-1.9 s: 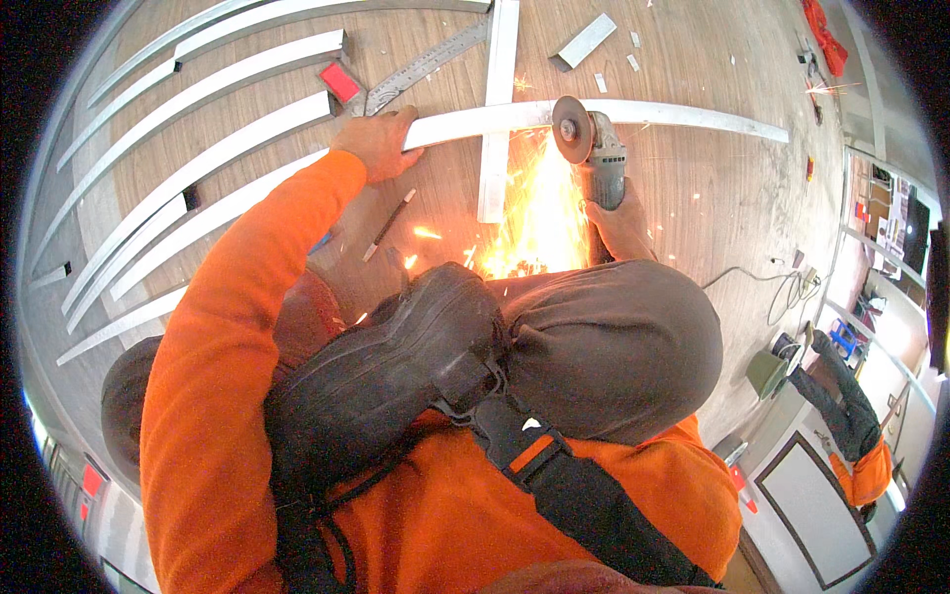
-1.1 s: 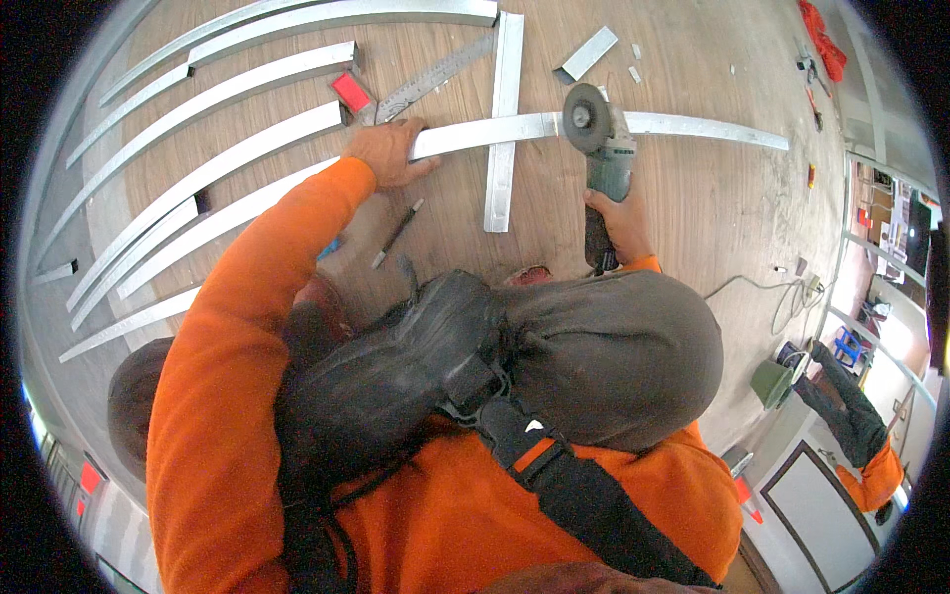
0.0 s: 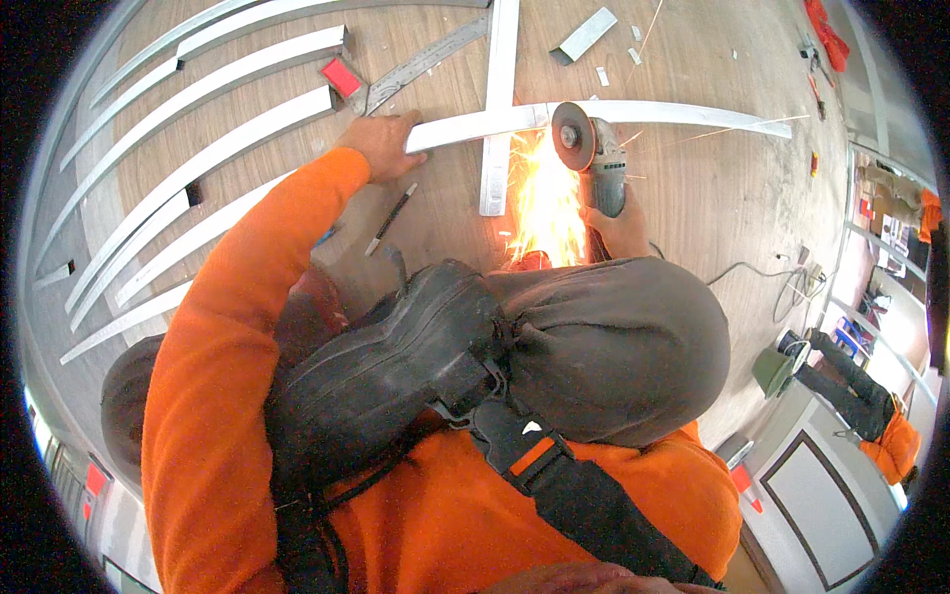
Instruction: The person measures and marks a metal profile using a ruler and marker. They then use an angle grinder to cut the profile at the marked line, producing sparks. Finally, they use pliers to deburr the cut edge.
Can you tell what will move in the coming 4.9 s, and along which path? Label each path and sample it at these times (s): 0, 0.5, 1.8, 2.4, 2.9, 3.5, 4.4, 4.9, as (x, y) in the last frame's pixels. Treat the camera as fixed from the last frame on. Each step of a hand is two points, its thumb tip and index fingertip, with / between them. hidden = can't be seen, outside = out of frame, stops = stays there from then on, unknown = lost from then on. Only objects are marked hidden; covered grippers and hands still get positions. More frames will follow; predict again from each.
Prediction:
angle grinder: (606, 171) (603, 156) (593, 170) (592, 159) (589, 152) (606, 166) (587, 169) (592, 175)
longer silver metal profile: (288, 178) (292, 180) (302, 165) (304, 165) (303, 165) (305, 174) (303, 172) (296, 171)

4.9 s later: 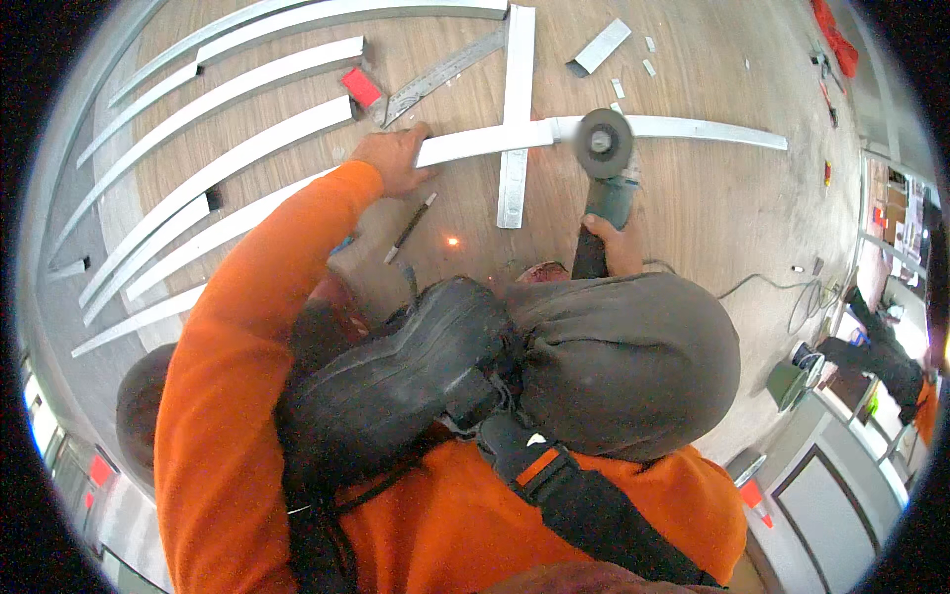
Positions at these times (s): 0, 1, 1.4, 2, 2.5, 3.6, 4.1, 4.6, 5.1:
angle grinder: (610, 187) (703, 236) (687, 108) (522, 115) (502, 146) (486, 146) stops
shorter silver metal profile: (680, 128) (632, 84) (260, 59) (258, 129) (268, 134) stops
longer silver metal profile: (318, 180) (244, 222) stops
left hand: (426, 172)/(416, 142) (484, 140)/(476, 107) (302, 182)/(317, 169) (276, 120)/(300, 134) (257, 115)/(271, 133) (250, 116)/(261, 125) stops
right hand: (591, 213)/(603, 198) (684, 252)/(673, 249) (680, 133)/(673, 121) (528, 155)/(527, 110) (501, 188)/(510, 147) (491, 188)/(494, 137) (494, 190)/(500, 135) (493, 188)/(501, 136) (498, 179)/(495, 139)

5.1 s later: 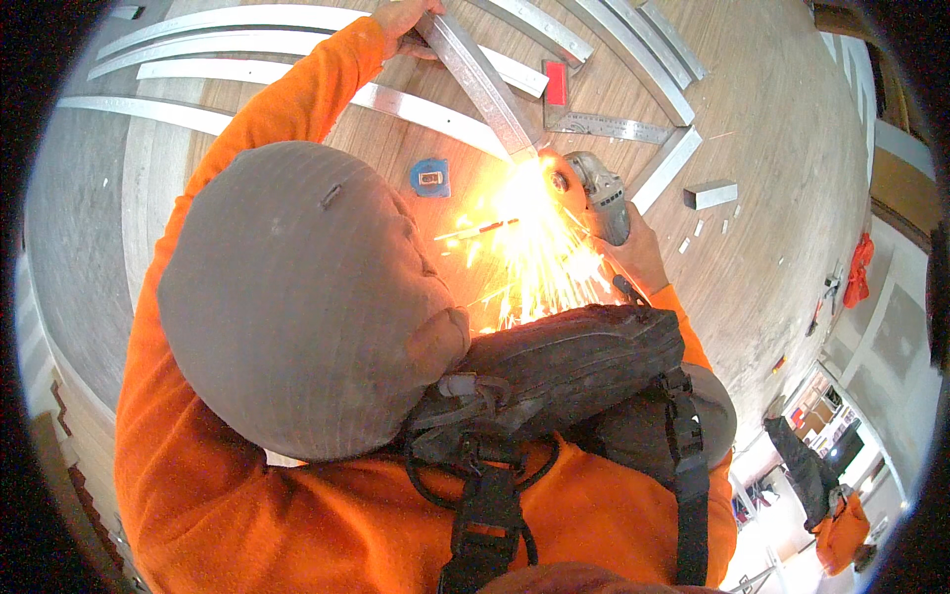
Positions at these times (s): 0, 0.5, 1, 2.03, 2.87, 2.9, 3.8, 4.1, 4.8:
shorter silver metal profile: (441, 34) (438, 33) (444, 34) (425, 33) (420, 29) (423, 28) (427, 27) (413, 36) (418, 33)
left hand: (440, 7)/(441, 23) (441, 8)/(440, 22) (435, 8)/(434, 24) outside/(408, 11) outside/(412, 14) outside/(414, 14) (417, 1)/(412, 15) (415, 4)/(391, 26) (405, 5)/(399, 19)

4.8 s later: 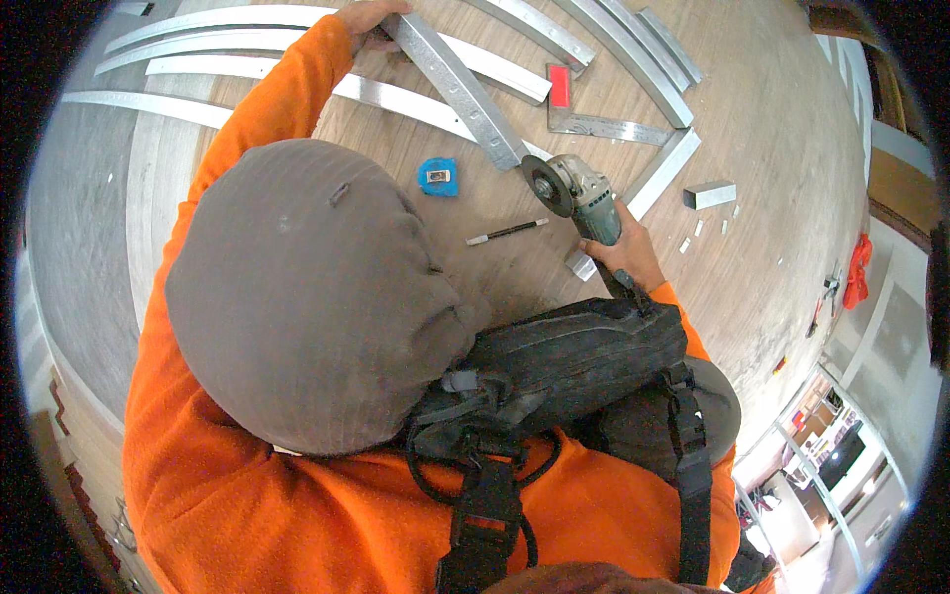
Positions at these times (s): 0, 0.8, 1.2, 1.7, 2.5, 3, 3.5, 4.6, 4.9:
angle grinder: (592, 208) (590, 196) (588, 191) (595, 198) (592, 204) (590, 206) (591, 199) (622, 202) (675, 199)
shorter silver metal profile: (417, 37) (409, 33) (412, 34) (406, 35) (405, 38) (405, 39) (402, 37) (377, 24) outside
left hand: (404, 9)/(398, 23) (399, 5)/(394, 17) (400, 6)/(394, 17) (399, 7)/(376, 28) (388, 5)/(376, 27) (389, 3)/(380, 21) (391, 3)/(381, 21) outside outside
right hand: (584, 244)/(603, 205) (581, 234)/(597, 199) (581, 228)/(596, 192) (586, 232)/(602, 196) (583, 241)/(603, 200) (580, 241)/(601, 201) (584, 234)/(601, 198) (601, 228)/(615, 189) (658, 217)/(670, 193)

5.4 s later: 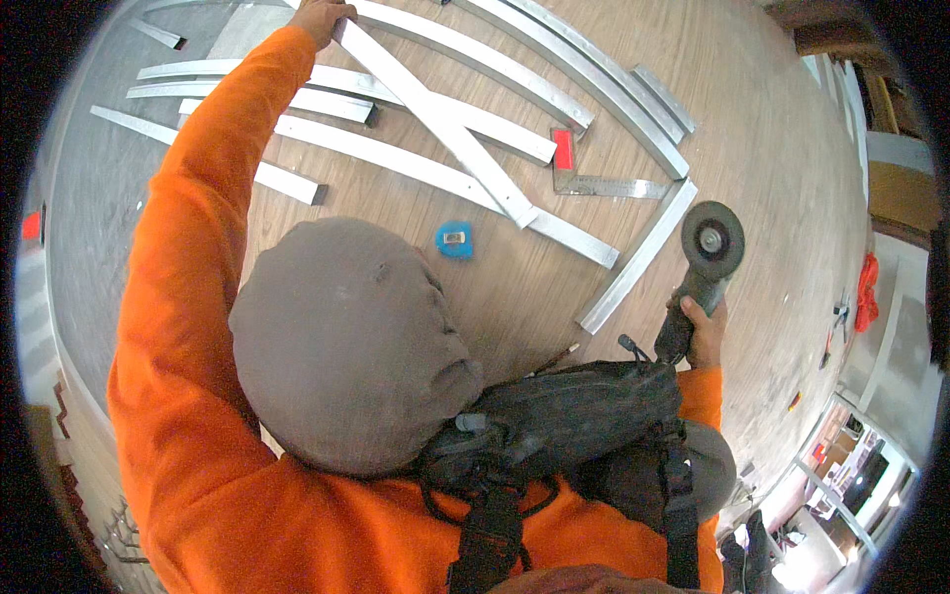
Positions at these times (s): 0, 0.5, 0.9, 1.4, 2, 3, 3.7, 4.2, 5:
angle grinder: (699, 285) (625, 264) (599, 268) (588, 279) (587, 273) (586, 270) (592, 274) (585, 274) (586, 267)
shorter silver metal profile: (398, 80) (420, 120) (428, 109) (432, 110) (428, 109) (424, 102) stops
left hand: (329, 29)/(345, 21) (416, 81)/(359, 84) (418, 68)/(406, 82) (421, 68)/(410, 80) (419, 70)/(409, 80) (404, 62)/(396, 81) (408, 67)/(398, 86) (404, 68)/(398, 83) (408, 65)/(402, 78)
right hand: (683, 299)/(692, 278) (614, 296)/(628, 264) (588, 304)/(605, 268) (581, 315)/(597, 274) (575, 310)/(593, 266) (574, 303)/(592, 261) (581, 309)/(602, 269) (575, 312)/(596, 266) (573, 303)/(592, 266)

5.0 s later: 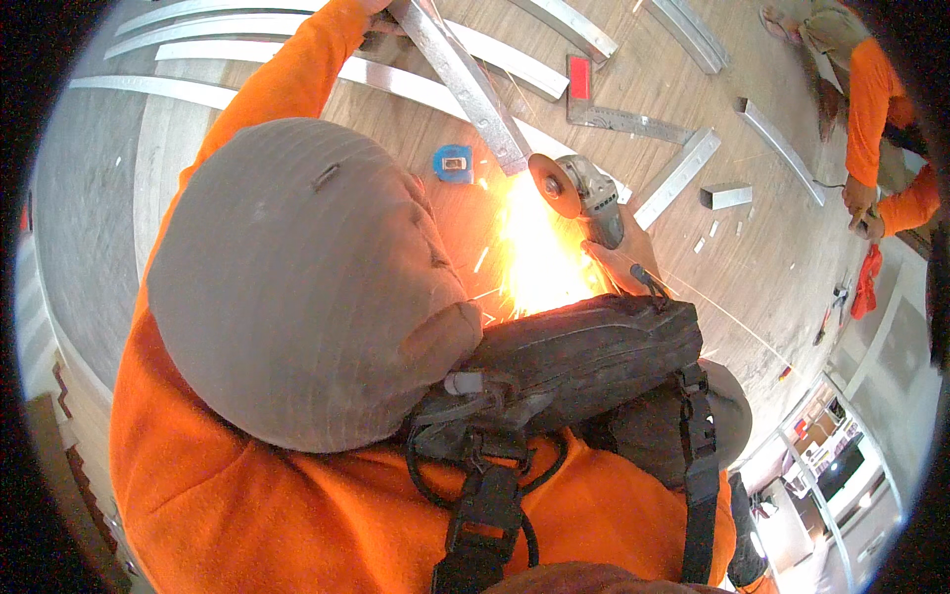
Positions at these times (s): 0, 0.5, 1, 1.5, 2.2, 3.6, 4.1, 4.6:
angle grinder: (597, 206) (598, 201) (604, 199) (612, 208) (597, 209) (597, 196) (625, 196) (598, 205)
shorter silver metal profile: (423, 25) (423, 22) (405, 19) (417, 26) (412, 27) (416, 21) (412, 35) (406, 24)
left hand: outside outside outside/(384, 2) outside/(392, 5) outside/(393, 3) outside/(400, 3) outside/(388, 6) outside/(382, 8)
right hand: (582, 243)/(603, 206) (582, 240)/(605, 204) (588, 234)/(613, 195) (592, 244)/(618, 204) (584, 246)/(608, 208) (587, 234)/(607, 196) (607, 232)/(628, 195) (591, 242)/(610, 204)

